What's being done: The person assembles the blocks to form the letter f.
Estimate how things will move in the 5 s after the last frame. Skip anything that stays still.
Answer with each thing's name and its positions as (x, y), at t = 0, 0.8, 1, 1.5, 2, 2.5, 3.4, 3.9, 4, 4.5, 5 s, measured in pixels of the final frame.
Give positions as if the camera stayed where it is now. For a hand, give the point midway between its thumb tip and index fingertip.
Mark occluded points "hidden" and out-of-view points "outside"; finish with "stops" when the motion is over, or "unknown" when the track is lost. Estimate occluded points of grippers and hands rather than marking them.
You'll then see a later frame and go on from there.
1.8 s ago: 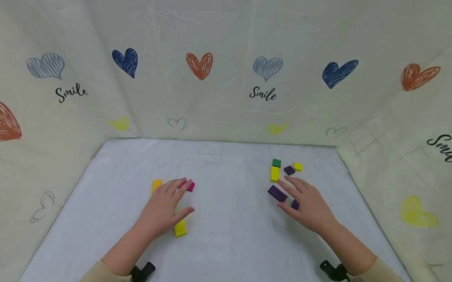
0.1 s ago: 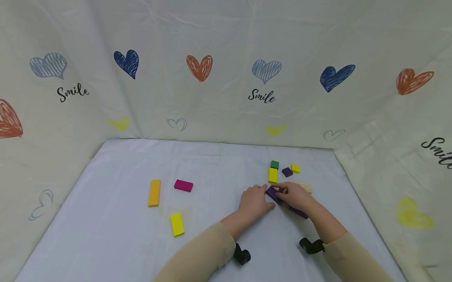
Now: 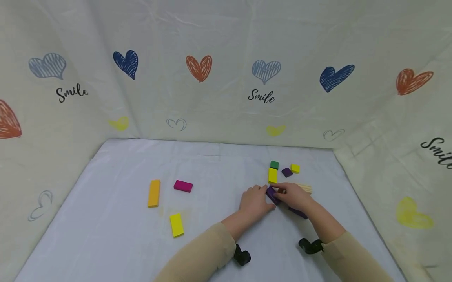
dark purple rectangular block: (273, 195) (270, 196) (268, 194) (249, 199) (232, 211) (230, 218) stops
left hand: (277, 197) (275, 197) (272, 195) (253, 199) (237, 213) (234, 222) (233, 220) (216, 215) (209, 214) (183, 221) (184, 225)
right hand: (279, 191) (277, 192) (274, 190) (257, 196) (239, 209) (236, 215) stops

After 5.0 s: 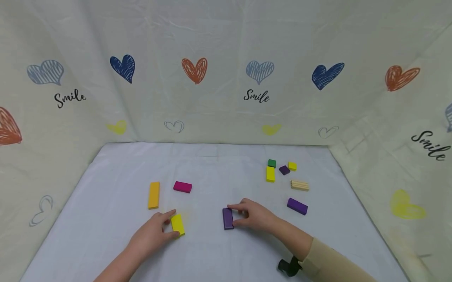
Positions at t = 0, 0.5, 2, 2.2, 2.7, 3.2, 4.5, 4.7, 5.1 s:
yellow rectangular block: (178, 225) (178, 225) (210, 195) (216, 193) (225, 196) (227, 199) stops
left hand: (184, 225) (185, 226) (216, 192) (223, 189) (231, 193) (234, 197) stops

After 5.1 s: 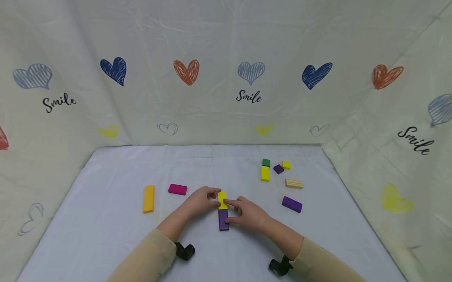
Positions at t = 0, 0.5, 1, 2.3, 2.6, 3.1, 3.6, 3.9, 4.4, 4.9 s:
long orange block: (148, 199) (148, 199) (148, 199) (149, 199) (150, 198) (147, 199) (151, 192) (158, 188) (184, 179) (210, 177)
left hand: (227, 198) (224, 194) (189, 188) (156, 195) (156, 193) (151, 189) (154, 182) (161, 177) (187, 169) (215, 168)

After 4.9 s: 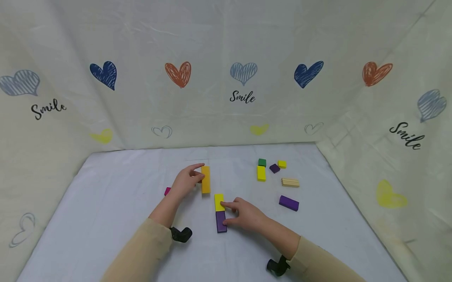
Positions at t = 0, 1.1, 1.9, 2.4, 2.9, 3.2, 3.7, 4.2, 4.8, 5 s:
long orange block: (206, 179) (217, 181) stops
magenta rectangular block: (167, 191) (167, 191) (167, 191) (167, 191) (167, 191) (167, 191) (167, 191) (174, 193) stops
left hand: (210, 170) (221, 173) (221, 176) (221, 175) (211, 173) (201, 176) (183, 186) (180, 191) stops
right hand: (227, 215) (227, 214) (227, 215) (227, 215) (227, 215) (227, 214) (226, 206) stops

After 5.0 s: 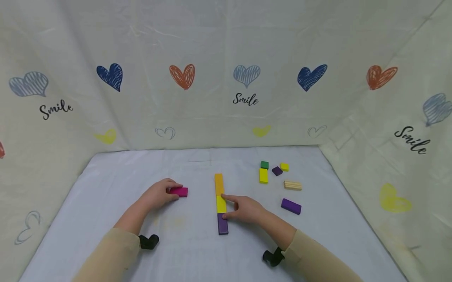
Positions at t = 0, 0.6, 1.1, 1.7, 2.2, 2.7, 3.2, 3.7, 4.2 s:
magenta rectangular block: (179, 192) (198, 180) (205, 178) stops
left hand: (186, 192) (205, 180) (212, 178) stops
right hand: (227, 208) (227, 208) (227, 208) (227, 207) (227, 207) (229, 206) (242, 200) (285, 199) (293, 204)

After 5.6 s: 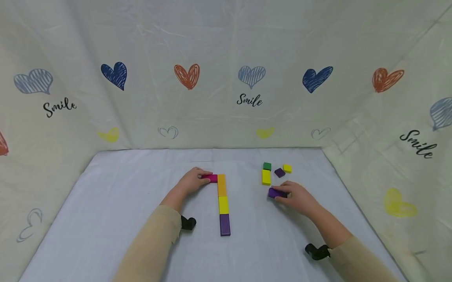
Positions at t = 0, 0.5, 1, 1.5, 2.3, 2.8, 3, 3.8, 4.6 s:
purple rectangular block: (278, 193) (252, 182) (239, 176) (234, 178) stops
right hand: (280, 195) (254, 183) (241, 177) (236, 178) (235, 176) (244, 174) (253, 175) (294, 181) (295, 186)

